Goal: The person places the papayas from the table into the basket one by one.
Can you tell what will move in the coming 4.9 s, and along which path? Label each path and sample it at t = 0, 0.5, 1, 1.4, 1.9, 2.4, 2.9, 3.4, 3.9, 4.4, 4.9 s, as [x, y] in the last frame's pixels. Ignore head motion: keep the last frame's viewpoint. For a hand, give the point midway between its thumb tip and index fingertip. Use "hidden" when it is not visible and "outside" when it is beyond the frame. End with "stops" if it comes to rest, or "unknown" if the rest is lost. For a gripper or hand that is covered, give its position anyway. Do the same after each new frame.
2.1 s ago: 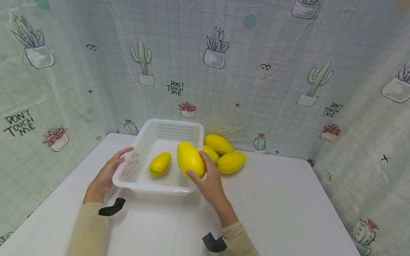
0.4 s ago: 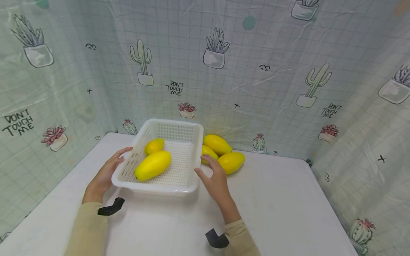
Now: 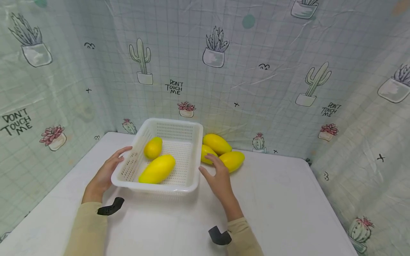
right hand: [200, 162] [206, 162] [213, 160] [219, 159] [224, 157] [224, 157] [225, 156] [225, 156] [227, 157] [229, 159] [229, 160]

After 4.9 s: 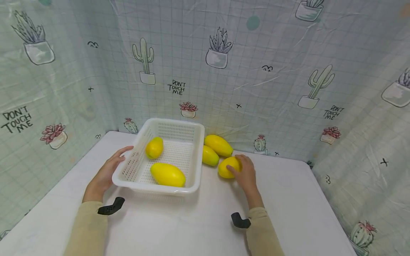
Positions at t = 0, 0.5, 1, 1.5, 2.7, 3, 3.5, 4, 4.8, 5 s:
yellow papaya: [231, 167] [231, 168] [231, 169] [230, 170] [229, 167] [228, 164] [225, 162] [224, 160] stops
right hand: [231, 161] [232, 164] [233, 168] [231, 169] [228, 165] [227, 163] [225, 161] [223, 159] stops

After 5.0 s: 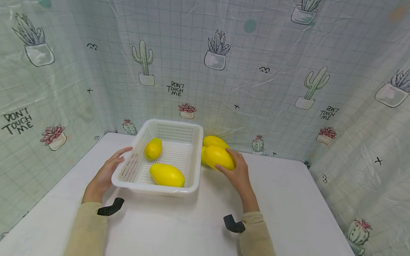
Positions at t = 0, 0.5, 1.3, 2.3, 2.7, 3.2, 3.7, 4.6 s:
yellow papaya: [220, 159] [217, 158] [211, 156] [207, 153] [204, 153] [202, 153] [198, 152] [192, 153]
right hand: [220, 157] [217, 156] [212, 156] [210, 154] [209, 153] [206, 154] [204, 153] [198, 153]

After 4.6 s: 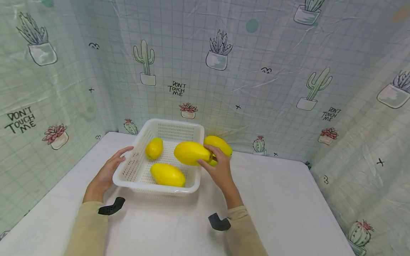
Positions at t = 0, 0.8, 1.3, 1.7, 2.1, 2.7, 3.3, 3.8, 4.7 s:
yellow papaya: [193, 154] [180, 149] stops
right hand: [199, 153] [200, 155] [204, 156] [206, 156] [208, 157] [209, 158] stops

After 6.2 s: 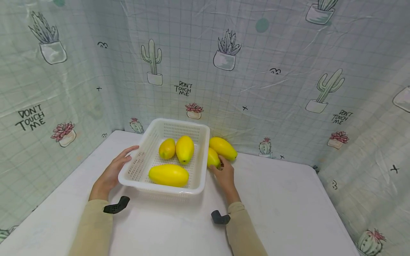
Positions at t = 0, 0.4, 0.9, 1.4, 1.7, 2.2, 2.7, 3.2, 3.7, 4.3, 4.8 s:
green-tipped yellow papaya: [213, 158] [213, 157] [215, 157] [216, 156] [217, 156] [220, 153] [220, 151] [219, 148] [215, 147] [208, 147] [202, 150]
right hand: [213, 161] [215, 159] [218, 159] [220, 158] [222, 158] [225, 155] [225, 153] [224, 150] [220, 150] [213, 150] [211, 151]

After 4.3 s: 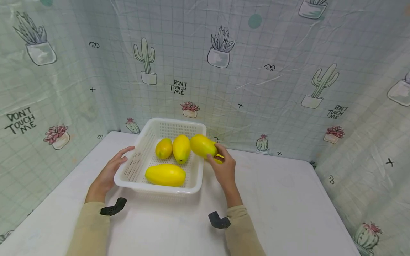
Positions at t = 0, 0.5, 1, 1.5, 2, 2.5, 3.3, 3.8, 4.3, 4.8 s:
green-tipped yellow papaya: [204, 146] [198, 149] [193, 151] [190, 153] [186, 168] stops
right hand: [209, 149] [207, 150] [202, 152] [200, 153] [205, 151] [214, 151] [220, 153] stops

